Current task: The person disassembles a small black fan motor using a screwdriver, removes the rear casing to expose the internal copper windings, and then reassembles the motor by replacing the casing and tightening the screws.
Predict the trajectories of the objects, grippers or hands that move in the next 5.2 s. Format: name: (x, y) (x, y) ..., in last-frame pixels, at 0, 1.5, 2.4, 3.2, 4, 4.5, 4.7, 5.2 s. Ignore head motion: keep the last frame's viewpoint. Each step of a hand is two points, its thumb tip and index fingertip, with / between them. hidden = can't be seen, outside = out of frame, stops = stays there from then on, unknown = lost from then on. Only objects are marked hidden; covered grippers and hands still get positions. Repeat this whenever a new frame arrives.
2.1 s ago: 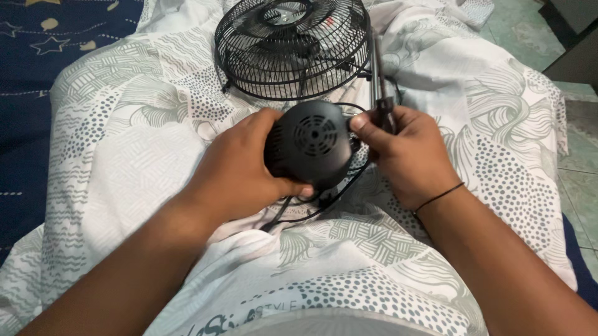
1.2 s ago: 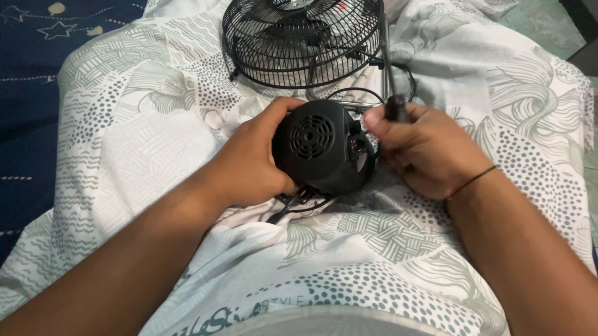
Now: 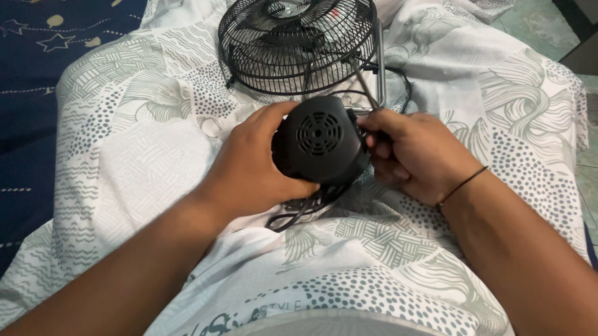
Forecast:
black fan motor with housing and knobs: (320, 142) (316, 126) (323, 129) (313, 124) (314, 119) stops
black-handled screwdriver: (377, 110) (418, 75) (373, 74) (358, 66) (355, 51) (358, 51) (351, 47) (354, 52)
left hand: (313, 184)/(304, 110) (331, 161)/(296, 85) (341, 169)/(309, 90) (335, 158)/(294, 85) (339, 152)/(290, 82) (339, 156)/(288, 86) (340, 154)/(288, 85) (337, 153)/(283, 85)
right hand: (366, 118)/(378, 141) (439, 73)/(477, 38) (370, 62)/(390, 17) outside/(384, 51) outside (360, 44)/outside (352, 45)/outside (373, 32)/(384, 4)

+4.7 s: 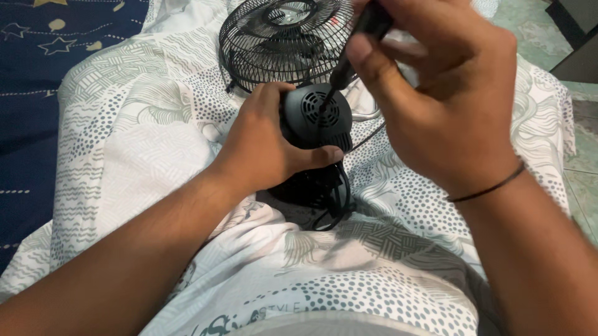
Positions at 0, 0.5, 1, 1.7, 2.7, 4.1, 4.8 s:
black fan motor with housing and knobs: (315, 124) (313, 124) (315, 126) (317, 125) (315, 131) (318, 136) (319, 136)
black-handled screwdriver: (351, 58) (355, 62) (354, 59) (354, 52) (362, 68) (380, 78) (371, 78)
left hand: (340, 160)/(290, 92) (337, 158)/(285, 92) (340, 160)/(286, 88) (335, 160)/(289, 92) (342, 170)/(289, 67) (306, 179)/(303, 100) (306, 178)/(303, 100)
right hand: (352, 56)/(360, 5) (372, 44)/(383, 19) (392, 33)/(399, 9) (387, 33)/(391, 16) (401, 39)/(403, 2) (402, 56)/(417, 10) (395, 50)/(407, 10)

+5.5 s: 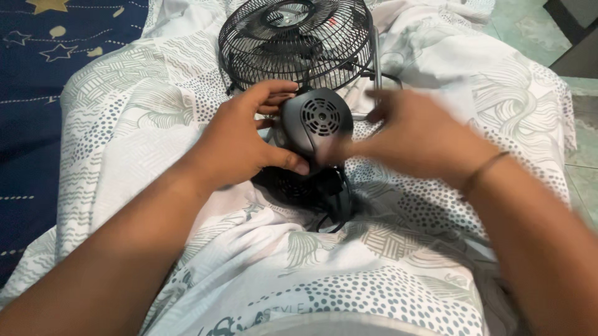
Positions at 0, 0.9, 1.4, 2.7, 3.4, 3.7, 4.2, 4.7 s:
black fan motor with housing and knobs: (315, 130) (304, 137) (305, 138) (306, 143) (304, 139) (304, 140) (303, 139) (319, 132)
black-handled screwdriver: hidden hidden hidden (402, 72) (350, 73) (329, 68) (325, 65) (344, 54)
left hand: (300, 173)/(296, 91) (271, 110)/(285, 103) (273, 108)/(280, 114) (275, 113)/(279, 110) (270, 104)/(280, 108) (267, 107)/(276, 110) (269, 103)/(279, 108) (335, 181)/(288, 96)
right hand: (333, 157)/(375, 96) (297, 182)/(329, 121) (300, 182)/(329, 124) (436, 44)/(438, 36) (376, 47)/(389, 11) (346, 53)/(352, 5) (356, 19)/(360, 11) (375, 7)/outside

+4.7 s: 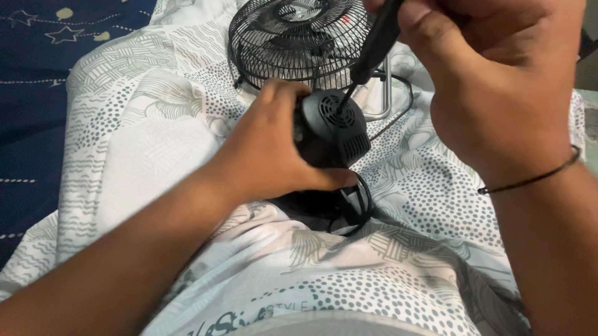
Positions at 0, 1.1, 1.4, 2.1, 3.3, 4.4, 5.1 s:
black fan motor with housing and knobs: (330, 133) (326, 133) (328, 132) (321, 134) (293, 54) (291, 86) (311, 84)
black vented motor cover: (308, 203) (308, 203) (308, 203) (308, 203) (337, 183) (386, 224) (386, 224)
left hand: (343, 183)/(300, 93) (337, 177)/(302, 93) (342, 173)/(305, 89) (332, 173)/(306, 89) (222, 33)/(250, 58) (210, 57)/(280, 75) (245, 39)/(303, 70)
right hand: (408, 10)/outside (425, 11)/(420, 7) (435, 21)/(421, 12) (421, 34)/(415, 38) (317, 100)/(351, 75) (300, 96)/(353, 95) (330, 81)/(369, 87)

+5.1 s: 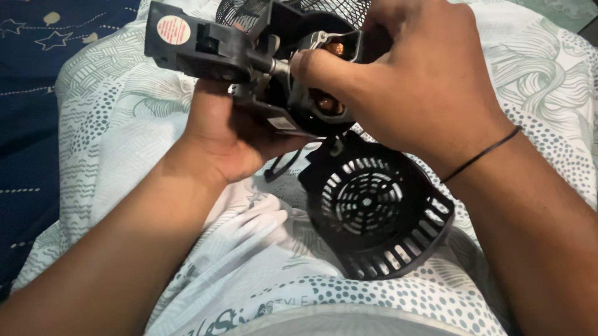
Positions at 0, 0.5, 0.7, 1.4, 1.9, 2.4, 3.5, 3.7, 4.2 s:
black fan motor with housing and knobs: (297, 71) (300, 77) (301, 80) (293, 83) (283, 105) (273, 138) (267, 135) (266, 139) (260, 152)
left hand: (224, 30)/(291, 57) (246, 57)/(299, 74) (230, 51)/(303, 68) (224, 25)/(299, 43) (248, 85)/(270, 50) (259, 102)/(286, 82) (222, 68)/(254, 75) (226, 73)/(275, 87) (245, 90)/(273, 98)
right hand: (314, 65)/(358, 67) (313, 70)/(363, 64) (312, 74)/(364, 63) (337, 128)/(355, 58) (328, 144)/(333, 97) (320, 178)/(309, 131) (307, 182)/(288, 130) (310, 183)/(294, 132) (307, 195)/(285, 152)

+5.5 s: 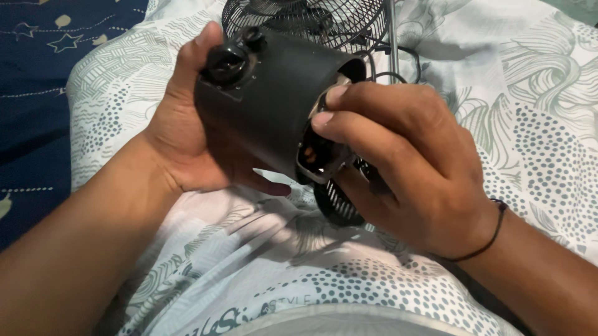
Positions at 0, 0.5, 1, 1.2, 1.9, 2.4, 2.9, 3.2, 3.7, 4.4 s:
black fan motor with housing and knobs: (276, 103) (333, 180) (359, 167) (351, 170) (338, 127) (323, 48) (327, 110) (323, 112) (321, 118) (325, 135)
black-handled screwdriver: hidden hidden (528, 189) (518, 193) (458, 167) (407, 140) (468, 194) (460, 185) (445, 183) (456, 194)
left hand: (192, 19)/(307, 80) (296, 112)/(333, 149) (314, 121)/(362, 140) (347, 152)/(369, 179) (330, 109)/(326, 126) (264, 58)/(330, 72) (311, 96)/(334, 115) (304, 102)/(332, 111) (353, 145)/(352, 120) (321, 195)/(308, 136)
right hand: (335, 154)/(324, 117) (424, 253)/(405, 144) (378, 136)/(398, 132) (365, 133)/(386, 142) (370, 97)/(370, 124) (357, 23)/(346, 65) (375, 87)/(384, 123) (386, 86)/(382, 106) (395, 82)/(389, 132) (380, 111)/(388, 92)

